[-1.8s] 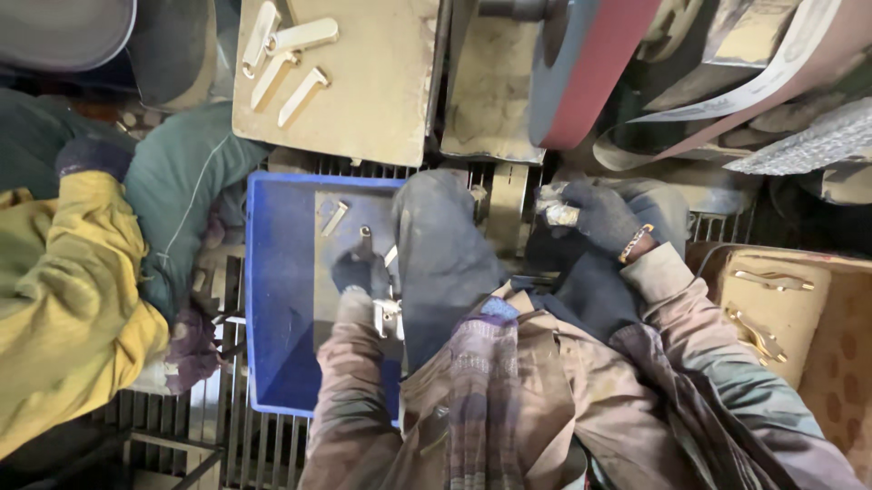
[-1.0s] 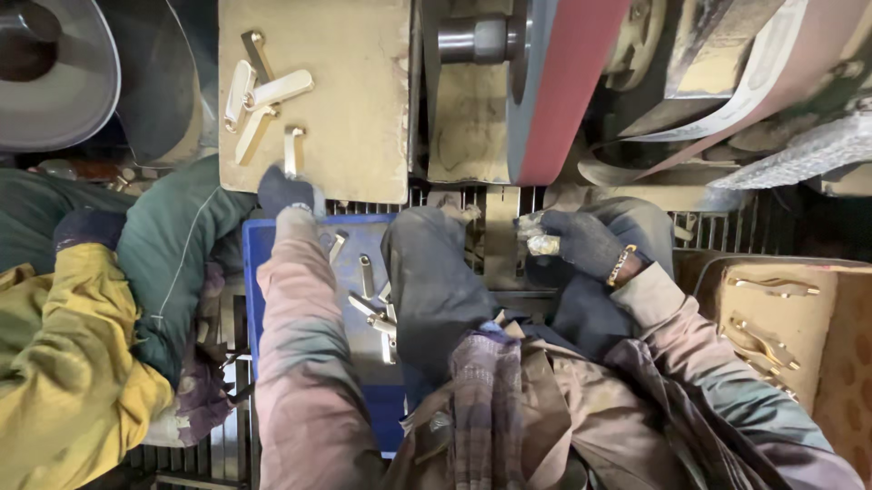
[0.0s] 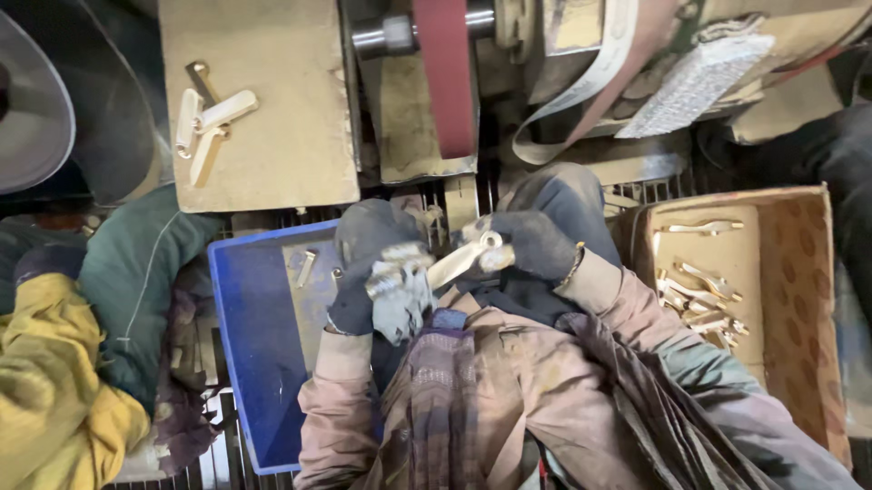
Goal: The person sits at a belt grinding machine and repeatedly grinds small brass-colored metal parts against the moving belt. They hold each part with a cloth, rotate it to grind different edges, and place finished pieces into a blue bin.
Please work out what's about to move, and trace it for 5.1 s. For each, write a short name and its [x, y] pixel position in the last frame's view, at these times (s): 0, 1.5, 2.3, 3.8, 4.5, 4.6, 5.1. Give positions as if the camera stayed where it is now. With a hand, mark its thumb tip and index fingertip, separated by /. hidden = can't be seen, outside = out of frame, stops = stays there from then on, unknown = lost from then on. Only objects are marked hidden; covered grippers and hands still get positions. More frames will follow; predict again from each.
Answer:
brass lever handle: [461, 260] [457, 151] [468, 152] [504, 165] [488, 144] [484, 145] [474, 144]
light blue cloth: [399, 299] [432, 203] [433, 205] [461, 211] [460, 198] [456, 199] [452, 196]
left hand: [413, 262]/[415, 242] [417, 169]/[423, 165] [413, 167]/[425, 163] [464, 180]/[470, 168] [447, 171]/[450, 158] stops
right hand: [478, 262]/[465, 231] [480, 159]/[476, 158] [486, 163]/[483, 159] [523, 181]/[533, 167] [506, 159]/[516, 147] [502, 158]/[511, 147] [496, 153]/[499, 146]

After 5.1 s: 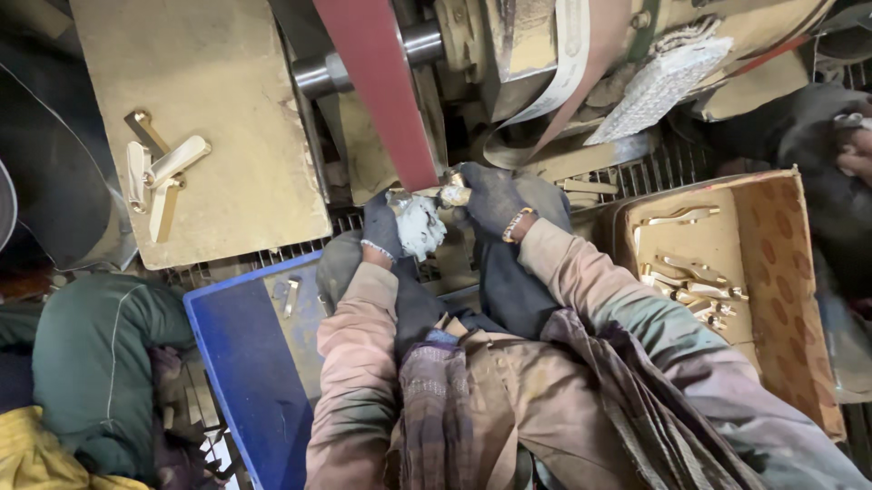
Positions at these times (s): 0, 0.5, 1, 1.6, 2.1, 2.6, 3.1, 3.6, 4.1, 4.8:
brass lever handle: [426, 192] [433, 193] [442, 189] [426, 194] [442, 187] [435, 190] [441, 187] [418, 198] [446, 254] [445, 251]
light blue cloth: [420, 227] [427, 228] [434, 224] [422, 228] [437, 227] [428, 227] [433, 229] [412, 237] [424, 298] [424, 295]
left hand: [405, 204]/[408, 189] [405, 204]/[409, 188] [409, 203]/[412, 186] [400, 204]/[406, 186] [410, 204]/[417, 187] [403, 202]/[405, 186] [407, 204]/[413, 186] [394, 205]/[404, 195] [422, 285]/[416, 250] [420, 277]/[411, 248]
right hand: [453, 189]/[456, 180] [457, 191]/[464, 183] [465, 186]/[474, 188] [448, 188]/[458, 184] [467, 187]/[471, 192] [461, 184]/[461, 187] [466, 182]/[465, 183] [451, 192]/[450, 195] [481, 258]/[464, 227] [480, 244]/[461, 223]

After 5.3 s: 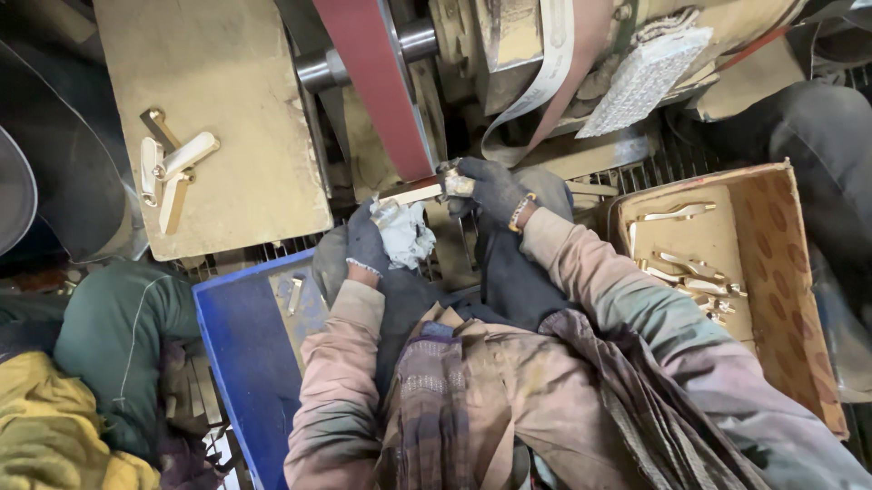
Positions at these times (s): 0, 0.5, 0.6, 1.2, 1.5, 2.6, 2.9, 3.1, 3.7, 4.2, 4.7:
brass lever handle: [414, 193] [413, 197] [425, 210] [433, 203] [435, 203] [434, 247] [428, 255] [427, 251] [403, 254] [337, 280] [315, 324]
light blue cloth: [405, 234] [408, 235] [410, 243] [422, 231] [424, 231] [424, 289] [414, 290] [412, 290] [395, 298] [349, 317] [338, 350]
left hand: [384, 206]/[391, 194] [383, 212]/[389, 195] [394, 219]/[400, 205] [420, 200]/[421, 188] [421, 197]/[424, 196] [416, 265]/[413, 240] [393, 258]/[388, 237] [395, 260]/[394, 241] [370, 279]/[369, 258] [298, 314]/[305, 289] [308, 339]/[306, 331]
right hand: [451, 179]/[448, 184] [450, 201]/[448, 199] [454, 229]/[456, 221] [445, 231]/[439, 214] [446, 235]/[443, 220] [450, 250]/[445, 234] [453, 262]/[445, 233] [450, 258]/[441, 223] [455, 240]/[454, 215] [453, 239]/[460, 223] [448, 237]/[450, 219]

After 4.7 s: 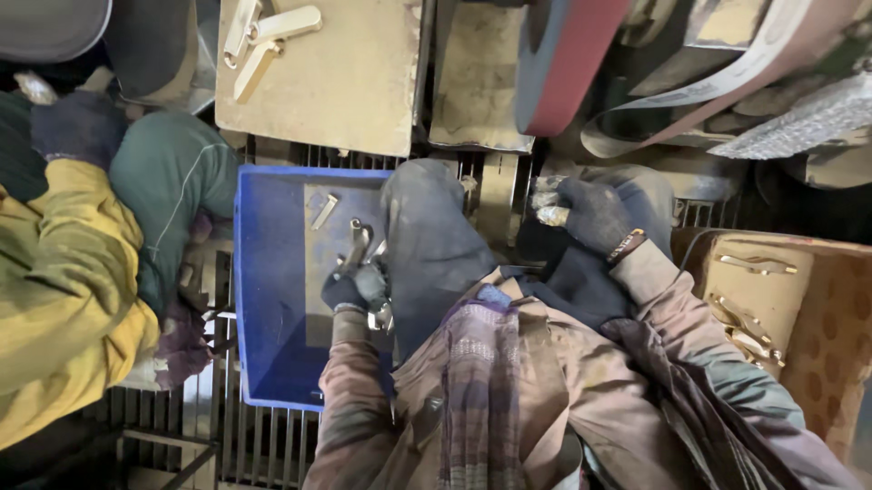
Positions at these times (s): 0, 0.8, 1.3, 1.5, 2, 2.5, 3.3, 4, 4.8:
brass lever handle: [255, 71] [255, 71] [255, 71] [255, 71] [255, 71] [253, 71] [326, 164] [500, 253] [520, 220]
light blue cloth: [371, 283] [372, 270] [373, 260] [393, 258] [355, 232] [262, 124] [326, 211] [446, 286] [506, 269]
left hand: [346, 263]/[346, 254] [383, 274]/[378, 278] [350, 235]/[357, 219] [391, 242]/[383, 222] [319, 198]/[325, 190] [250, 96]/[235, 98] [310, 186]/[316, 178] [446, 226]/[472, 221] [507, 227]/[508, 214]
right hand: [543, 212]/[550, 194] [535, 213]/[537, 186] [540, 211]/[543, 192] [539, 211]/[550, 196] [543, 206]/[546, 190] [539, 204]/[545, 189] [540, 206]/[541, 191] [542, 253]/[533, 214] [580, 226]/[563, 203]

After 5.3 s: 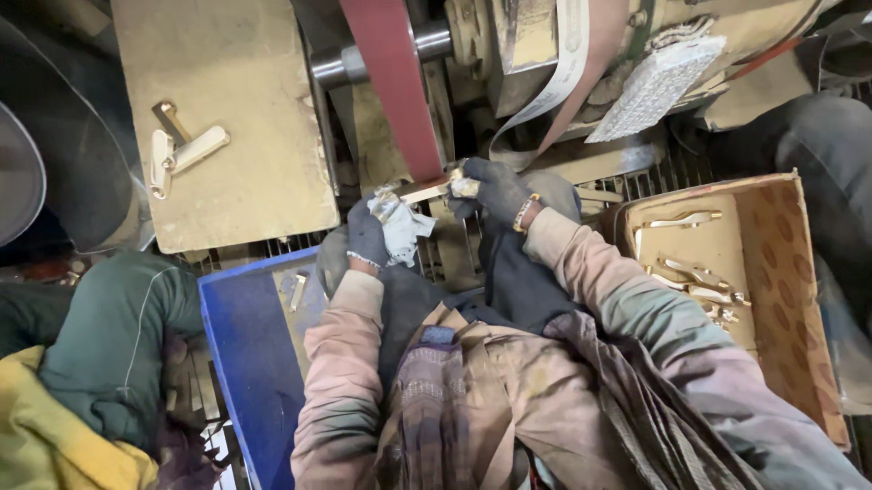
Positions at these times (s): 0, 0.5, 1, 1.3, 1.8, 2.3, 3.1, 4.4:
brass lever handle: [425, 192] [426, 187] [422, 184] [442, 234] [468, 269] [472, 265] [462, 183] [455, 176]
light blue cloth: [405, 231] [409, 227] [404, 223] [421, 286] [435, 313] [436, 305] [441, 217] [442, 212]
left hand: [384, 204]/[389, 192] [389, 198]/[395, 191] [381, 199]/[393, 187] [406, 256]/[403, 233] [432, 277]/[431, 259] [428, 274]/[427, 252] [429, 192]/[437, 188] [416, 191]/[422, 178]
right hand: [457, 183]/[452, 185] [455, 176]/[451, 180] [453, 173]/[449, 176] [480, 209]/[466, 201] [494, 272]/[477, 237] [492, 281]/[482, 242] [487, 193]/[491, 173] [482, 178]/[478, 171]

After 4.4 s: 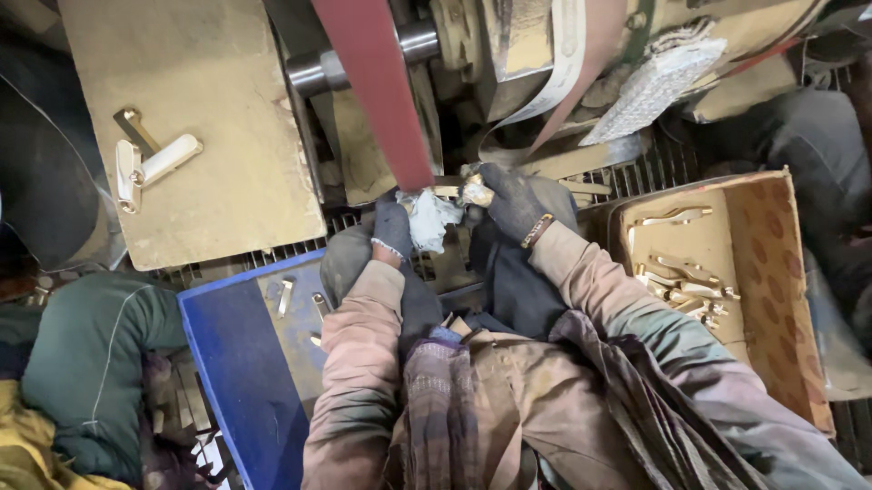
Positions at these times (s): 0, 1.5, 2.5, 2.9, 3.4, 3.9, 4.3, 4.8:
brass lever handle: [444, 188] [450, 181] [440, 194] [455, 232] [454, 236] [453, 235] [443, 241] [433, 214]
light blue cloth: [431, 220] [438, 217] [427, 229] [424, 270] [420, 273] [421, 271] [417, 266] [414, 232]
left hand: [404, 200]/[409, 187] [404, 201]/[411, 179] [409, 200]/[420, 196] [415, 248]/[424, 229] [422, 259]/[420, 227] [421, 258]/[420, 228] [415, 246]/[417, 225] [413, 208]/[415, 195]
right hand: [472, 190]/[467, 182] [475, 179]/[468, 176] [481, 190]/[473, 195] [491, 239]/[487, 210] [487, 251]/[477, 216] [484, 250]/[475, 217] [458, 272]/[457, 242] [439, 250]/[446, 228]

